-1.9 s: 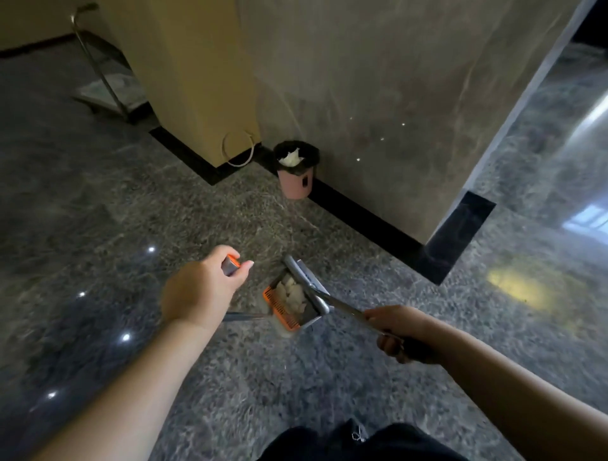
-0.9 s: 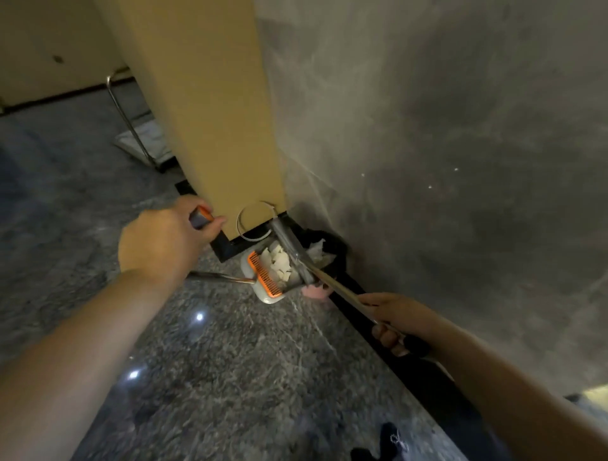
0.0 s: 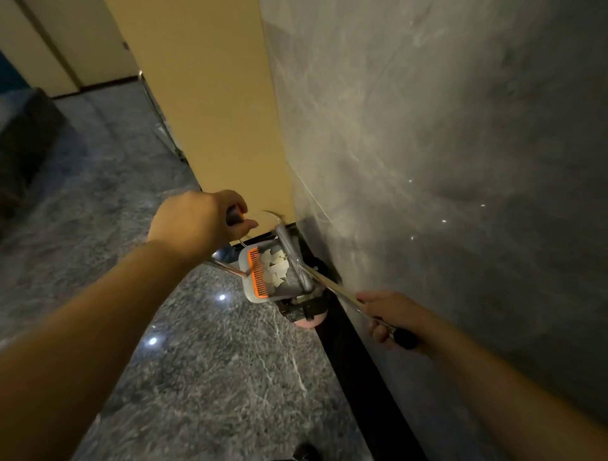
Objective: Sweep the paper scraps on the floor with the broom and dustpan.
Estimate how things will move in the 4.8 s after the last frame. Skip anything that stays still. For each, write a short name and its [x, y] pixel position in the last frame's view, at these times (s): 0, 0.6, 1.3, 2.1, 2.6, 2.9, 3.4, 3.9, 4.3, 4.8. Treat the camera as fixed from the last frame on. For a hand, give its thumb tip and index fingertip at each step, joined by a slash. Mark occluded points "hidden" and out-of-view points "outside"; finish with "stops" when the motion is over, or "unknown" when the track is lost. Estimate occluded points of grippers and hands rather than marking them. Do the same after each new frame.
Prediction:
gray dustpan with orange comb: [268, 272] [322, 274] [339, 276] [345, 270] [345, 267] [341, 265] [325, 265] [305, 302] [279, 358] outside
gray broom with metal handle: [322, 279] [369, 283] [379, 285] [388, 292] [389, 291] [385, 293] [382, 295] [364, 302] [359, 327] [269, 427]
pile of paper scraps: [275, 267] [283, 270] [295, 276] [298, 282] stops
left hand: [253, 221]/[240, 206] [317, 245]/[296, 234] [349, 246]/[339, 237] [354, 242]/[346, 231] [357, 234]/[350, 219] [351, 227]/[341, 212] [329, 217]/[315, 205] [280, 237]/[262, 232] [239, 279]/[212, 282] [107, 396]/[71, 405]
right hand: [367, 306]/[352, 300] [397, 311]/[391, 315] [407, 321]/[397, 313] [400, 327]/[404, 330] [393, 324]/[397, 329] [393, 327]/[391, 330] [392, 330]/[393, 332] [378, 338]/[367, 325] [377, 363]/[375, 359] outside/[298, 455]

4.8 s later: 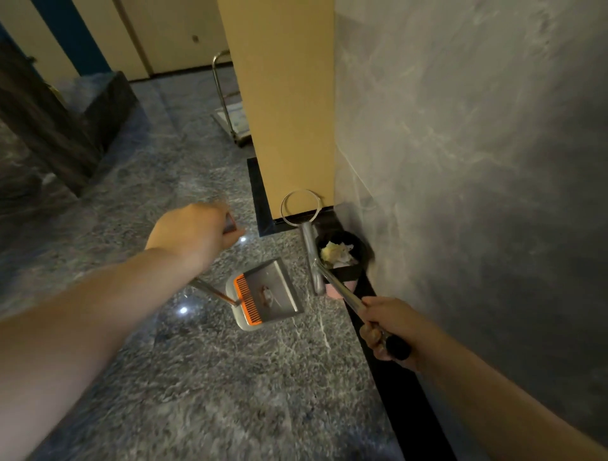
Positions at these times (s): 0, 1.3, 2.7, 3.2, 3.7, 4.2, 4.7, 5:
gray dustpan with orange comb: [263, 295] [356, 331] [387, 278] [389, 276] [386, 278] [400, 290] [410, 290] [414, 289]
gray broom with metal handle: [333, 280] [405, 341] [418, 309] [419, 307] [425, 327] [441, 319] [448, 320] [450, 320]
left hand: [243, 226]/[222, 226] [347, 286]/[333, 279] [406, 245]/[391, 240] [395, 234]/[380, 234] [399, 243]/[389, 243] [427, 259]/[418, 259] [436, 261]/[425, 262] [433, 260]/[422, 260]
right hand: [357, 312]/[351, 303] [403, 367]/[404, 382] [454, 300]/[459, 300] [441, 294]/[454, 291] [458, 314]/[470, 311] [484, 308]/[498, 313] [504, 306]/[519, 308] [502, 308]/[513, 310]

